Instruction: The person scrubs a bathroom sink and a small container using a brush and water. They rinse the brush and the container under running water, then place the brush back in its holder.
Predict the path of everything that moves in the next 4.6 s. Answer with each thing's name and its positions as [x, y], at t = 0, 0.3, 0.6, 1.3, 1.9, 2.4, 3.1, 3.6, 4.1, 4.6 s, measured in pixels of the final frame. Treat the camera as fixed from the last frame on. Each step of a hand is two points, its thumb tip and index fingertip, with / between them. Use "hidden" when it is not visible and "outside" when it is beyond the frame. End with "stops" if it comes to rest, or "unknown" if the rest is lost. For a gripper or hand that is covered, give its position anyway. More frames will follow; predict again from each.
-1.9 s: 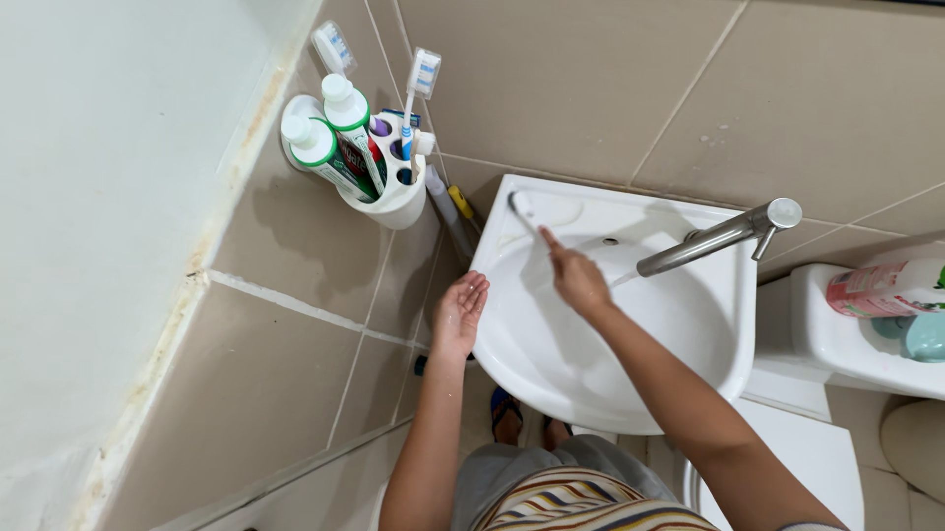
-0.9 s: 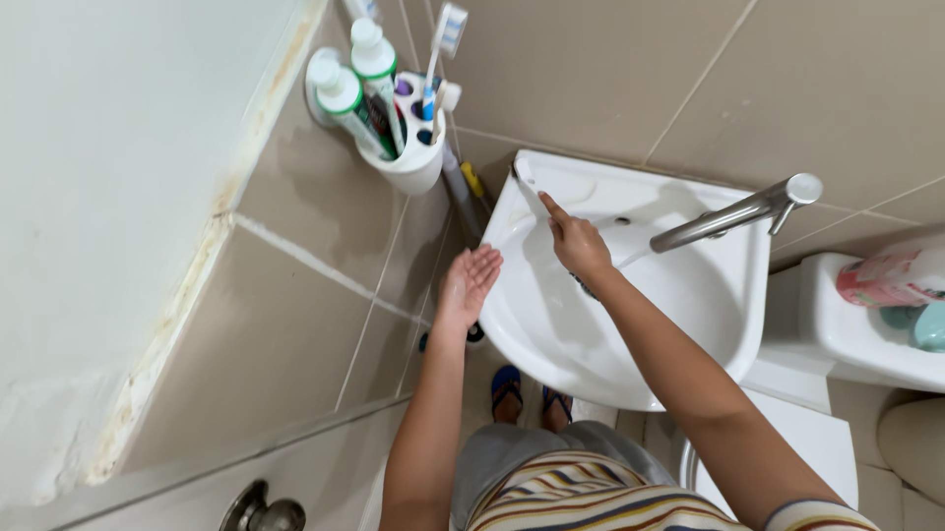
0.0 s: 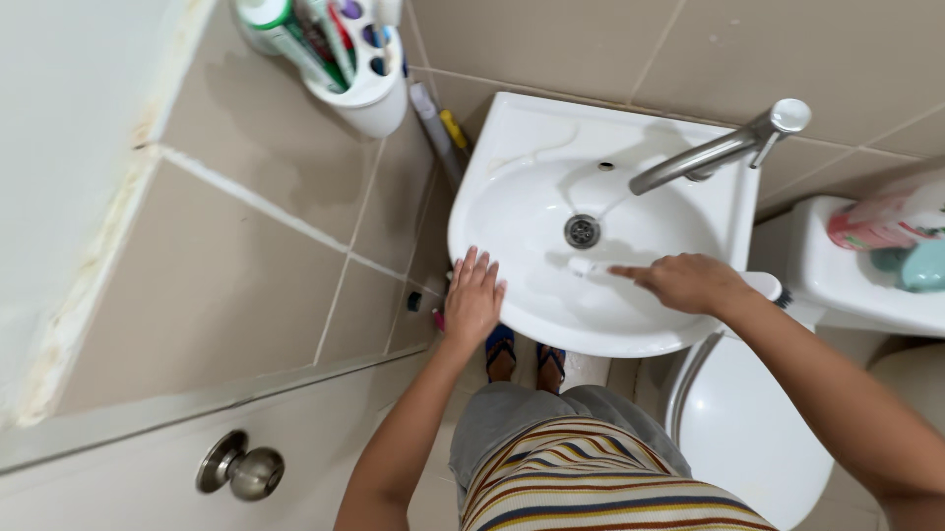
white double-ended scrub brush: [676, 279] [736, 295] [767, 311] [646, 299] [624, 281] [579, 248] [624, 224] [605, 235] [634, 247] [610, 226]
left hand: [504, 281]/[493, 263] [619, 346]/[590, 321] [631, 272]/[632, 274] [645, 189]/[659, 201] [606, 186]/[618, 198] [598, 194]/[612, 204] [663, 296]/[678, 318] [599, 229]/[620, 234] [626, 188]/[639, 200] [571, 291]/[586, 313]
right hand: [637, 284]/[611, 268] [699, 288]/[679, 261] [731, 300]/[716, 264] [645, 287]/[645, 265] [628, 265]/[622, 261] [568, 244]/[576, 247] [618, 227]/[611, 234] [624, 266]/[623, 248] [625, 267]/[631, 254] [607, 235]/[610, 219]

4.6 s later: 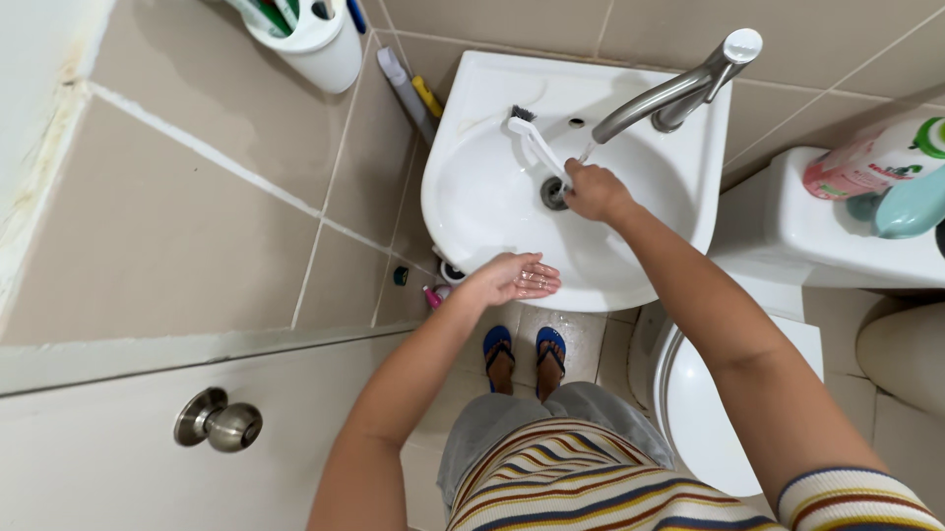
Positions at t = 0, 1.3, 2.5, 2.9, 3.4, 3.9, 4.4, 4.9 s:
white double-ended scrub brush: [577, 186] [619, 200] [578, 198] [582, 206] [602, 215] [589, 238] [603, 243] [612, 263]
chrome faucet handle: [734, 58] [734, 58] [728, 80] [724, 81] [730, 76] stops
left hand: [538, 252]/[555, 275] [591, 238]/[590, 236] [705, 102]/[715, 63] [710, 87]/[722, 56] [552, 148]/[563, 140] [496, 210]/[495, 190] [515, 232]/[518, 205] [587, 214]/[591, 206]
right hand: [574, 195]/[577, 178] [605, 182]/[600, 177] [558, 163]/[567, 193] [561, 179]/[575, 202] [557, 189]/[568, 198] [550, 216]/[563, 221] [579, 231]/[577, 216] [607, 241]/[617, 218]

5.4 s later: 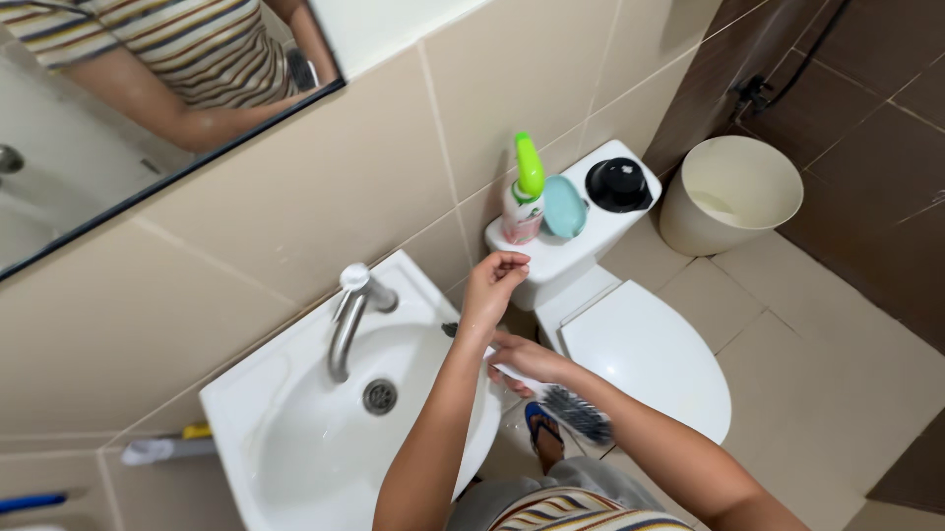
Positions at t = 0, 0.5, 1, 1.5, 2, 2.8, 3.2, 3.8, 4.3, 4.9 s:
white double-ended scrub brush: [520, 376] [615, 224] [606, 219] [608, 224] [614, 223] [633, 246] [617, 281] [503, 364] [460, 373] [413, 326]
teal leaf-shaped soap dish: [563, 207] [563, 207] [569, 211] [571, 212] [580, 211] [596, 238] [561, 275] [425, 396] [411, 393] [405, 390]
chrome faucet handle: [351, 285] [351, 285] [351, 285] [351, 285] [351, 285] [351, 285] [351, 285] [351, 285] [351, 285] [387, 290]
left hand: [525, 269]/[527, 259] [560, 226]/[546, 220] [573, 221]/[559, 220] [572, 221]/[565, 223] [581, 220]/[570, 221] [598, 245]/[587, 243] [569, 283]/[567, 289] [426, 412]/[427, 405] [405, 408]/[410, 401] [408, 402]/[409, 396]
right hand: [495, 361]/[484, 347] [603, 202]/[604, 191] [585, 203]/[590, 206] [590, 209]/[592, 212] [600, 209]/[601, 212] [617, 234]/[619, 236] [594, 261]/[595, 269] [483, 325]/[483, 341] [433, 340]/[448, 348] [380, 318]/[399, 305]

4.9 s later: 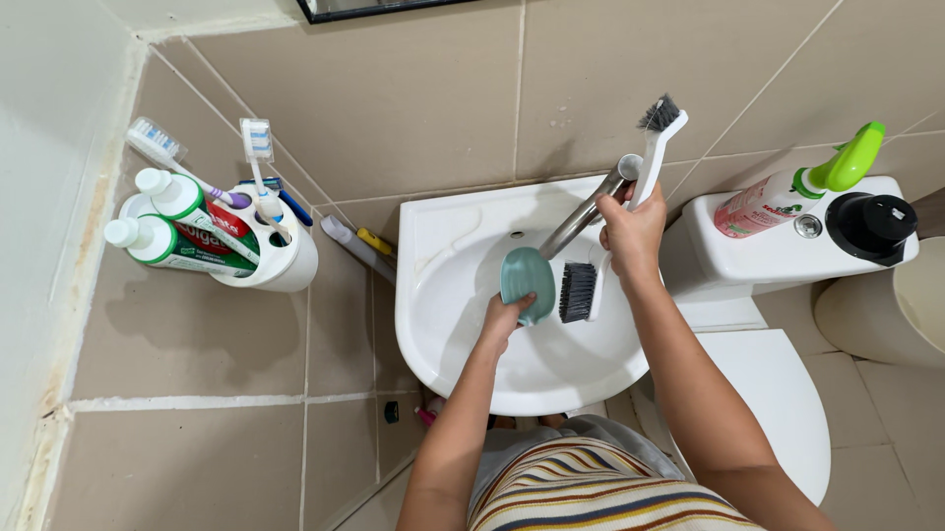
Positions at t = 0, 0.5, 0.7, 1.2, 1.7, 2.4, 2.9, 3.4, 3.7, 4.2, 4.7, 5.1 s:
white double-ended scrub brush: [626, 218] [659, 236] [661, 280] [619, 334] [573, 316] [554, 324] [541, 316] [527, 297] [526, 301] [514, 266] [471, 236] [457, 226]
teal leaf-shaped soap dish: [527, 285] [527, 281] [528, 276] [525, 284] [514, 281] [501, 275] [459, 312] [469, 309] [485, 301] [483, 303] [478, 305] [474, 305]
small teal suction base: hidden hidden hidden hidden [528, 308] [528, 308] [499, 325] [484, 301] [489, 298] [475, 270] [435, 232] [427, 221]
left hand: [532, 294]/[528, 291] [531, 290]/[529, 289] [526, 278]/[527, 282] [524, 284]/[534, 287] [510, 277]/[525, 286] [501, 280]/[503, 273] [455, 324]/[436, 290] [483, 324]/[477, 313] [505, 318]/[488, 309] [482, 308]/[480, 308] [476, 307]/[473, 307] [471, 306]/[469, 307]
right hand: [601, 196]/[626, 193] [637, 230]/[651, 210] [637, 261]/[640, 264] [591, 312]/[585, 322] [565, 273]/[555, 291] [526, 309]/[527, 313] [509, 307]/[514, 317] [497, 268]/[512, 292] [495, 275]/[507, 294] [480, 267]/[495, 264] [439, 241]/[456, 233] [428, 225]/[449, 222]

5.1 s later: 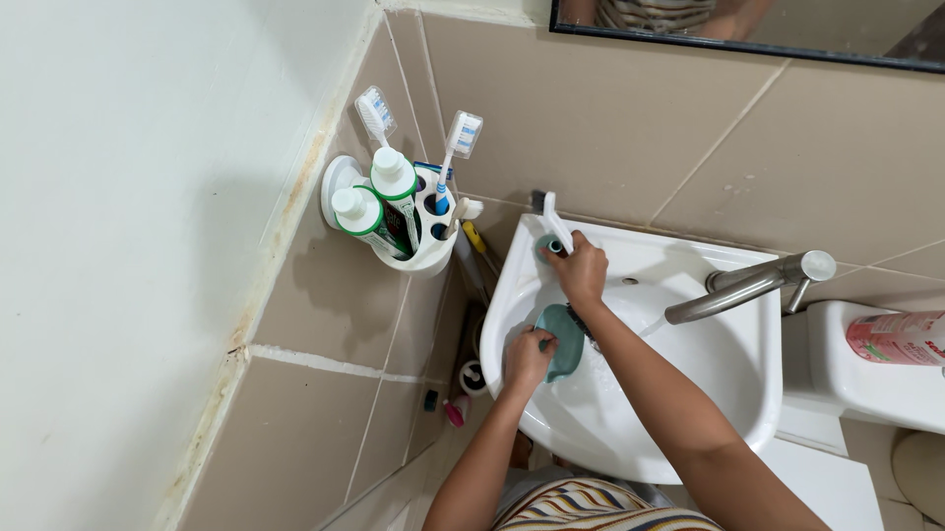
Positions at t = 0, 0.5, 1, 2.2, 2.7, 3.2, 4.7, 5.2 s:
white double-ended scrub brush: [571, 260] [576, 270] [702, 423] [772, 431] [883, 325] [817, 299] [681, 381] [665, 374]
teal leaf-shaped soap dish: [558, 341] [556, 344] [602, 349] [612, 344] [625, 350] [619, 340] [588, 338] [586, 340]
left hand: [555, 342]/[552, 341] [554, 344]/[552, 343] [595, 350]/[586, 326] [591, 314]/[605, 323] [608, 318]/[617, 328] [600, 311]/[614, 321] [566, 310]/[597, 315] [559, 313]/[592, 318]
right hand: [542, 249]/[565, 253] [542, 267]/[571, 245] [656, 395]/[679, 396] [726, 410]/[735, 373] [784, 314]/[791, 276] [742, 279]/[787, 263] [629, 375]/[609, 345] [623, 375]/[598, 345]

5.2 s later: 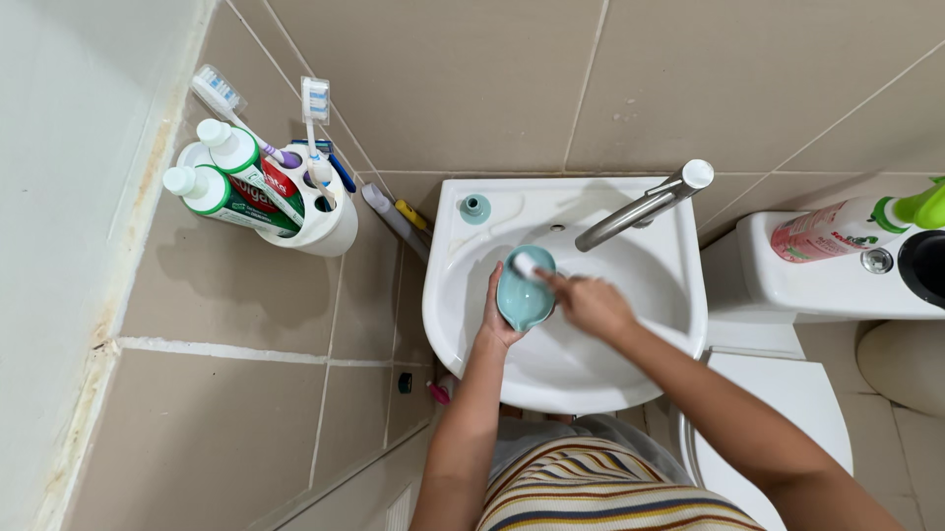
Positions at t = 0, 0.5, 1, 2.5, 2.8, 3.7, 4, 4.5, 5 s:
white double-ended scrub brush: [598, 304] [621, 310] [601, 319] [594, 354] [603, 324] [598, 333] [581, 323] [589, 308] [606, 321]
teal leaf-shaped soap dish: [526, 288] [531, 277] [524, 273] [519, 277] [525, 267] [523, 269] [516, 285] [522, 288] [517, 282]
left hand: [495, 266]/[530, 266] [509, 265]/[528, 261] [502, 259]/[520, 250] [502, 264]/[523, 248] [504, 264]/[523, 248] [487, 251]/[534, 247] [486, 261]/[525, 262] stops
right hand: [560, 312]/[534, 289] [573, 308]/[556, 286] [557, 308]/[542, 285] [557, 316]/[548, 302] [562, 318]/[550, 297] [559, 317]/[537, 287] [545, 307]/[520, 280] [559, 297]/[526, 272] [568, 307]/[549, 295]

